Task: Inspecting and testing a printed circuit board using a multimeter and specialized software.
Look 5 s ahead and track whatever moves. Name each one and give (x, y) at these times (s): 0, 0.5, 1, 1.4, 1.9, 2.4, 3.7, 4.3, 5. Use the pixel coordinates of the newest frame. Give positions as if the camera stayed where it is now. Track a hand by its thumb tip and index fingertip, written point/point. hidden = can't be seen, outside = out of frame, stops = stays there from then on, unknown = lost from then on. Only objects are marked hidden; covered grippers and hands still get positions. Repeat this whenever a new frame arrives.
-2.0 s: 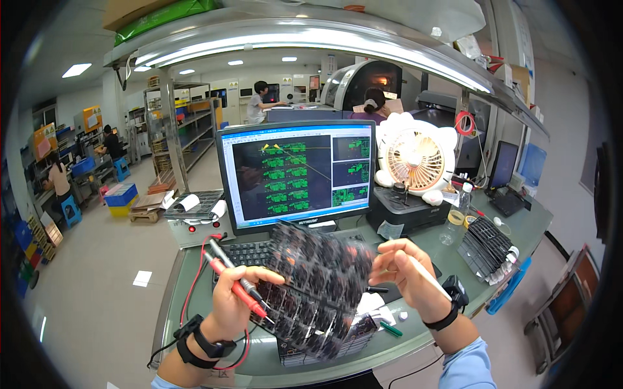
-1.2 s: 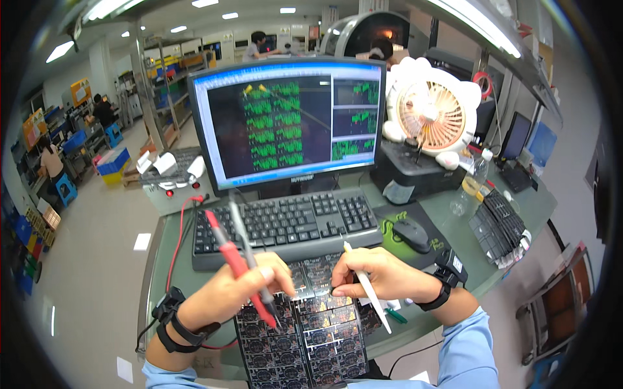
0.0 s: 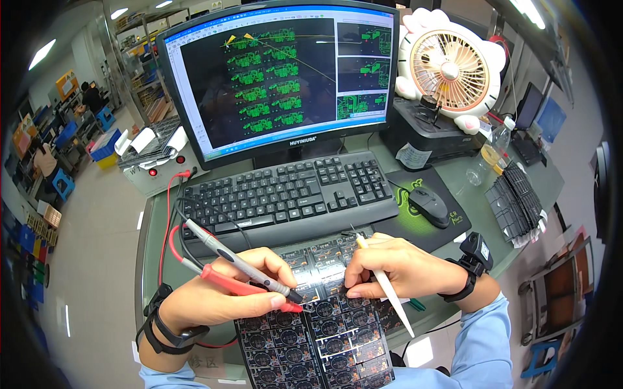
red multimeter probe: (248, 290) (249, 297) (251, 297) (249, 299) (248, 302) (249, 302) (250, 302) (252, 306) (256, 301)
gray multimeter probe: (243, 265) (247, 271) (251, 240) (385, 266) (387, 283) (388, 285) (387, 288) (408, 250) (415, 265)
white-handled scraper knife: (386, 285) (365, 284) (308, 297) (415, 279) (403, 296) (401, 296) (401, 298) (438, 268) (440, 219)
left hand: (284, 305)/(288, 286) (286, 307)/(291, 292) (282, 308)/(291, 286) (283, 312)/(287, 287) (282, 314)/(281, 290) (282, 313)/(279, 292) (284, 308)/(275, 292) (286, 313)/(279, 297) (286, 311)/(281, 292)
right hand: (354, 301)/(358, 287) (324, 298)/(333, 277) (263, 285)/(272, 255) (363, 290)/(359, 282) (359, 314)/(365, 297) (360, 314)/(364, 297) (359, 317)/(362, 298) (381, 279)/(391, 274) (424, 216)/(429, 192)

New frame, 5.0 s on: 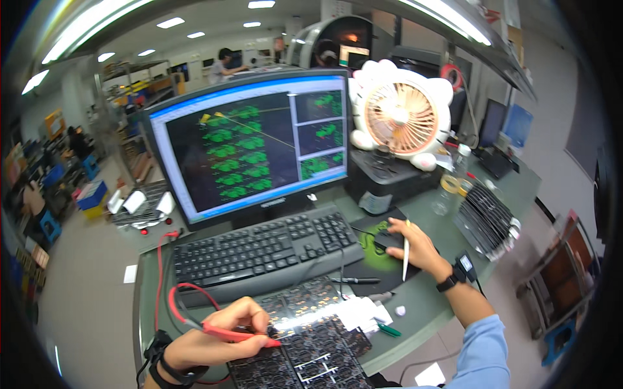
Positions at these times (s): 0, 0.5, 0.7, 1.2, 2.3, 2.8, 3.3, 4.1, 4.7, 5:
red multimeter probe: (239, 336) (239, 336) (239, 337) (240, 336) (238, 342) (236, 346) (236, 348) (236, 350) (238, 332) (249, 335)
gray multimeter probe: (375, 298) (375, 298) (375, 298) (375, 298) (382, 258) (357, 297) (355, 305) (356, 304) (314, 269) (246, 290)
white-handled scraper knife: (406, 253) (400, 255) (400, 256) (403, 254) (416, 255) (372, 318) (369, 325) (370, 325) (340, 302) (340, 333)
left hand: (265, 344)/(259, 329) (267, 341)/(259, 329) (267, 341)/(260, 330) (266, 340)/(260, 330) (265, 345)/(254, 333) (265, 348)/(253, 336) (266, 352)/(257, 338) (267, 354)/(258, 339) (270, 335)/(270, 297) (278, 336)/(275, 316)
right hand: (390, 253)/(392, 230) (388, 255)/(385, 237) (388, 254)/(386, 237) (389, 252)/(388, 236) (391, 269)/(387, 260) (328, 325)/(337, 316) (328, 334)/(338, 322) (327, 336)/(337, 324) (287, 307)/(301, 295) (311, 345)/(313, 324)

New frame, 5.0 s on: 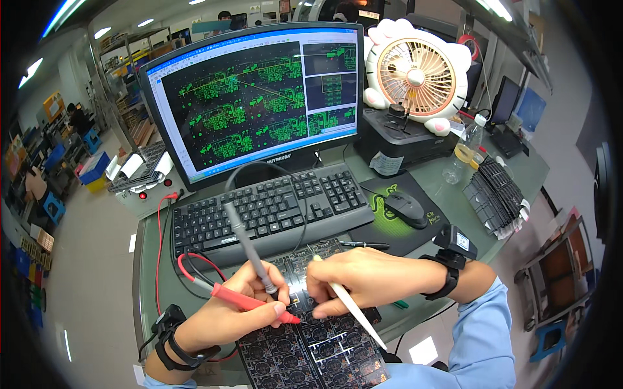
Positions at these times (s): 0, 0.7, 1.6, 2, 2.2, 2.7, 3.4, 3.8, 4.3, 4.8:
red multimeter probe: (253, 304) (178, 264) (206, 286) (252, 322) (245, 312) (236, 320) (228, 317) (231, 320) (217, 298) (251, 285)
gray multimeter probe: (251, 253) (154, 238) (193, 252) (248, 281) (247, 276) (239, 280) (238, 291) (240, 294) (216, 263) (279, 275)
white-handled scraper knife: (350, 303) (358, 241) (422, 241) (354, 291) (365, 296) (398, 274) (367, 275) (374, 271) (381, 273) (366, 300)
white paint marker: hidden hidden (395, 210) (321, 245) (331, 256) (360, 236) (343, 242) (342, 241) (342, 253) (321, 267)
small white marker cap: hidden hidden (402, 253) (283, 294) (287, 301) (272, 311) (266, 310) (269, 312) (280, 309) (291, 306)
left hand: (285, 305)/(281, 282) (183, 245)/(180, 248) (197, 246)/(251, 289) (277, 310)/(295, 341) (278, 314)/(288, 348) (256, 315)/(253, 360) (261, 318)/(275, 356) (265, 325)/(263, 350) (250, 289)/(278, 294) (291, 315)/(298, 303)
right hand: (319, 316)/(322, 292) (332, 230)/(340, 220) (396, 238)/(388, 210) (291, 282)/(304, 266) (293, 287)/(309, 279) (331, 249)/(342, 245) (315, 263)/(329, 260) (315, 257)/(325, 258) (321, 278)/(325, 267) (307, 310)/(295, 288)

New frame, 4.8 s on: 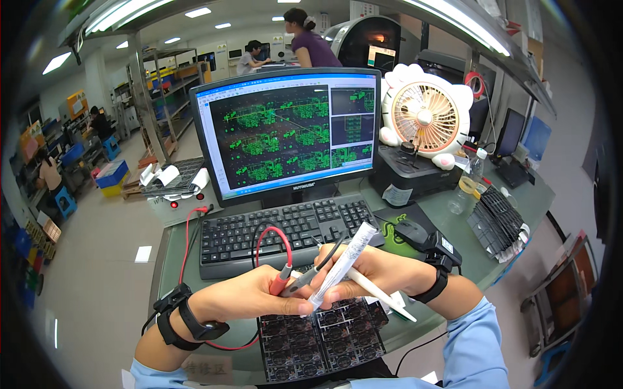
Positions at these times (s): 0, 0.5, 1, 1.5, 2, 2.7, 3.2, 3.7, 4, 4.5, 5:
black circuit board panel: (315, 326) (315, 326) (315, 324) (315, 322) (305, 314) (298, 301) (334, 313) (333, 313) (332, 311) (333, 310) (336, 315)
red multimeter probe: (280, 283) (276, 288) (260, 326) (258, 321) (229, 329) (210, 270) (265, 354) (282, 339) stops
gray multimeter probe: (302, 280) (299, 283) (256, 298) (252, 292) (231, 305) (240, 313) (251, 321) (272, 318) (274, 316) (274, 317) (279, 318)
white-handled scraper knife: (378, 293) (367, 300) (370, 293) (374, 294) (417, 244) (393, 258) (394, 271) (410, 275) (368, 297) (392, 269) (381, 289)
white paint marker: (343, 265) (346, 261) (353, 260) (356, 260) (393, 215) (380, 233) (377, 252) (378, 247) (343, 264) (358, 245) (340, 272)
small white marker cap: (313, 302) (309, 296) (286, 303) (280, 294) hidden hidden (289, 312) (300, 313) stops
left hand: (314, 308)/(318, 302) (311, 295)/(313, 296) (272, 303)/(305, 336) (276, 306)/(306, 321) (254, 318)/(247, 326) (234, 293)/(249, 286) (257, 310)/(306, 350) (289, 312)/(315, 348) (292, 313)/(312, 349) (295, 314)/(315, 350) (298, 319)/(314, 350)
right hand: (330, 299)/(320, 284) (320, 298)/(318, 280) (330, 276)/(341, 273) (334, 277)/(345, 272) (379, 214)/(369, 216) (342, 246)/(351, 234) (358, 266)/(364, 259) (355, 258)/(350, 262) (324, 281)/(332, 276) (336, 259)/(342, 261) (329, 296)/(325, 287)

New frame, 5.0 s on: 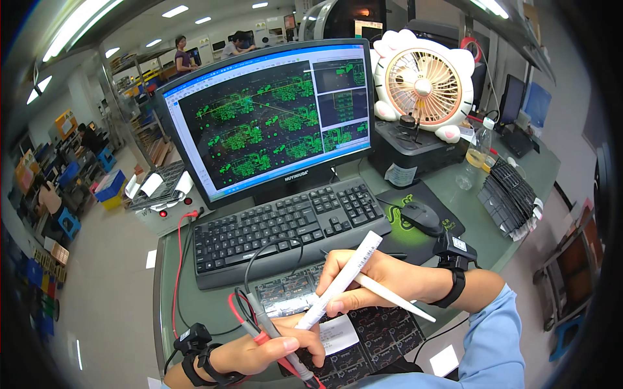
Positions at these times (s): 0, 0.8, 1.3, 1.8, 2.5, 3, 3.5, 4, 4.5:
black circuit board panel: (341, 323) (341, 323) (341, 323) (331, 321) (370, 343) stops
red multimeter probe: (284, 358) (288, 360) (273, 352) (245, 352) (307, 346) (315, 349) stops
gray multimeter probe: (277, 336) (284, 338) (269, 329) (231, 320) (303, 317) (312, 321) (311, 321) (317, 324) (316, 329)
white-handled scraper knife: (389, 296) (380, 303) (405, 242) (441, 230) (444, 282) (414, 308) (414, 314) (420, 308) (415, 311)
white paint marker: (340, 282) (332, 282) (398, 224) (403, 251) stops
small white marker cap: (303, 326) (306, 324) (416, 255) (428, 262) stops
left hand: (295, 339)/(320, 363) (301, 343)/(315, 369) (298, 340)/(299, 368) (236, 319)/(257, 357) (321, 320)/(315, 353) (336, 321)/(322, 357) (336, 323)/(322, 359) (339, 326)/(327, 359) (341, 330)/(330, 359)
right hand: (329, 310)/(325, 297) (318, 312)/(321, 299) (386, 231)/(396, 229) (400, 211)/(391, 206) (400, 291)/(400, 277) (379, 313)/(383, 301) (379, 314)/(391, 303) (385, 312)/(395, 303) (380, 313)/(391, 304)

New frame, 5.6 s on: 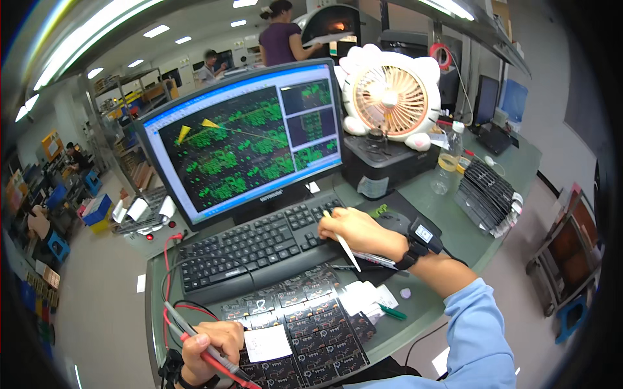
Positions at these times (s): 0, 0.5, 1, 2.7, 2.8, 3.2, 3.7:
black circuit board panel: (290, 343) (251, 334) (174, 278) (167, 256) (196, 280) (283, 336) (283, 335)
red multimeter probe: (218, 365) (191, 358) (141, 319) hidden hidden (195, 321) (233, 327)
gray multimeter probe: (201, 342) (174, 336) (132, 310) hidden hidden (176, 294) (224, 303)
white-handled scraper knife: (344, 243) (335, 234) (285, 259) (294, 247) (311, 237) (347, 263) (330, 278)
left hand: (203, 333)/(231, 364) (157, 322)/(196, 352) (111, 293)/(137, 315) (174, 281)/(192, 267) (166, 292)/(179, 278) (162, 268)/(208, 304) (237, 298)/(262, 325)
right hand: (328, 236)/(327, 234) (309, 229)/(312, 230) (267, 261)/(266, 259) (240, 251)/(238, 248) (261, 246)/(259, 244) (304, 277)/(305, 278) (304, 287)/(304, 276)

